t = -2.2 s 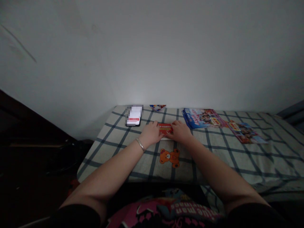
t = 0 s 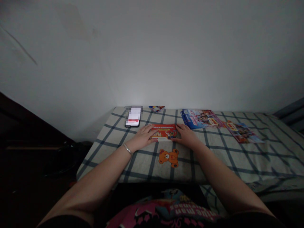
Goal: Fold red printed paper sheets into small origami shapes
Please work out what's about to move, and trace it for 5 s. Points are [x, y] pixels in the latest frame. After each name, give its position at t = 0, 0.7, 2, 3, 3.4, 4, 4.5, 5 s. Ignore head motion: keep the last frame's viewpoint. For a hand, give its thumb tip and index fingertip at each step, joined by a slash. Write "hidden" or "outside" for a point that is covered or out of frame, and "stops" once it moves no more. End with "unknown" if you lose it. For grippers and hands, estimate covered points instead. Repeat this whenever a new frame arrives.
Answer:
red printed paper sheet: [164, 132] [164, 133] [164, 131] [163, 129] [163, 130] [162, 129] [159, 128] [160, 128]
left hand: [156, 140]/[157, 130] [154, 139]/[157, 133] [162, 142]/[163, 140] [162, 137]/[163, 137] [163, 136]/[163, 137] [161, 135]/[160, 137] [157, 132]/[157, 133] [157, 132]/[157, 133]
right hand: [172, 139]/[175, 126] [175, 137]/[175, 127] [167, 141]/[166, 140] [167, 137]/[166, 137] [168, 137]/[166, 137] [170, 136]/[168, 136] [173, 134]/[172, 133] [173, 132]/[171, 131]

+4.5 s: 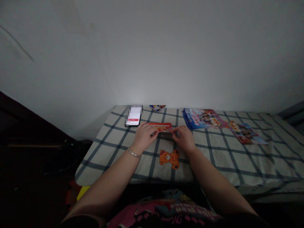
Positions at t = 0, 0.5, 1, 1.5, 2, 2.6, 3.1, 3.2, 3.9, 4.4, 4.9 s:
red printed paper sheet: [160, 127] [161, 127] [163, 128] [164, 129] [165, 128] [166, 127] [167, 128] [166, 128] [165, 128] [165, 129] [171, 131]
left hand: [158, 132]/[157, 133] [158, 132]/[158, 132] [161, 136]/[163, 136] [160, 135]/[161, 136] [156, 133]/[157, 133] [152, 131]/[154, 131] [158, 134]/[159, 131] [159, 135]/[161, 132] [157, 134]/[158, 134] [158, 135]/[159, 134] [162, 144]/[166, 140]
right hand: [174, 134]/[172, 133] [174, 132]/[172, 131] [166, 136]/[165, 136] [169, 136]/[168, 136] [173, 134]/[172, 134] [176, 133]/[175, 133] [173, 134]/[172, 135] [171, 135]/[170, 136] [173, 135]/[172, 134] [173, 137]/[172, 136] [177, 139]/[176, 139]

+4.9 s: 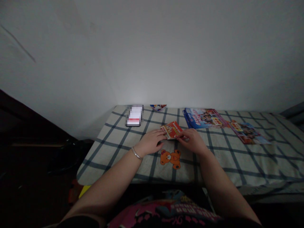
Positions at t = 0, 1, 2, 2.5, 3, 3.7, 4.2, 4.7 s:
red printed paper sheet: [172, 130] [170, 134] [167, 133] [168, 135] [167, 136] [165, 134] stops
left hand: [163, 144]/[167, 140] [163, 142]/[168, 142] [159, 137]/[163, 137] [160, 137]/[163, 132] [164, 135]/[164, 133] [162, 132]/[163, 127] [158, 129]/[160, 127] [157, 128]/[159, 126]
right hand: [178, 138]/[177, 139] [171, 129]/[170, 129] [168, 128]/[168, 127] [170, 130]/[170, 131] [170, 130]/[169, 131] [167, 131]/[166, 129] [171, 128]/[173, 123] [172, 128]/[173, 126]

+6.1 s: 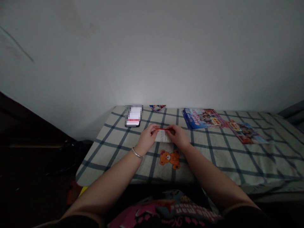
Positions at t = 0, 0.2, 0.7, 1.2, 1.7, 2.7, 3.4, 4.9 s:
red printed paper sheet: [163, 135] [162, 135] [163, 135] [167, 129] [166, 130] [162, 134] stops
right hand: [167, 131]/[166, 130] [165, 131]/[165, 131] [165, 131]/[164, 131] [173, 126]/[172, 126] [171, 127]/[170, 128] [169, 130]/[166, 128] [171, 130]/[170, 129] [166, 135]/[167, 132]

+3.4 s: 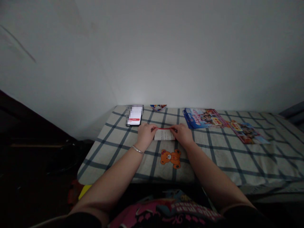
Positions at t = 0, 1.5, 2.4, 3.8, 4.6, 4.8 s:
left hand: [157, 128]/[157, 128] [160, 133]/[159, 132] [162, 138]/[160, 133] [154, 138]/[158, 132] [158, 140]/[159, 131] [159, 139]/[159, 133]
right hand: [171, 129]/[170, 129] [166, 135]/[168, 132] [164, 139]/[168, 132] [174, 138]/[168, 131] [171, 139]/[169, 132] [170, 139]/[167, 136]

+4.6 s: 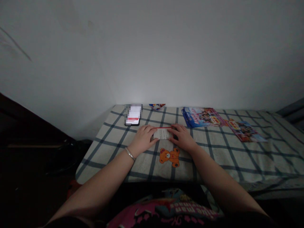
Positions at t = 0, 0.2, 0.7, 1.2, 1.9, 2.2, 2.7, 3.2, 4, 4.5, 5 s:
red printed paper sheet: [162, 134] [163, 131] [164, 130] [163, 131] [163, 129] [163, 129] [164, 131] [164, 130] [165, 128] [163, 129] [162, 129]
left hand: [157, 139]/[158, 131] [158, 138]/[158, 132] [162, 133]/[161, 132] [162, 134]/[162, 134] [156, 130]/[158, 130] [157, 130]/[158, 130] [161, 133]/[163, 134] [158, 132]/[159, 132] [154, 131]/[155, 131] [155, 130]/[157, 128] [158, 136]/[159, 127]
right hand: [170, 139]/[168, 131] [169, 138]/[166, 135] [168, 133]/[167, 133] [166, 134]/[164, 134] [173, 131]/[172, 132] [170, 131]/[169, 130] [164, 134]/[164, 135] [169, 131]/[169, 132] [174, 129]/[173, 129] [174, 130]/[171, 130] [172, 132]/[170, 130]

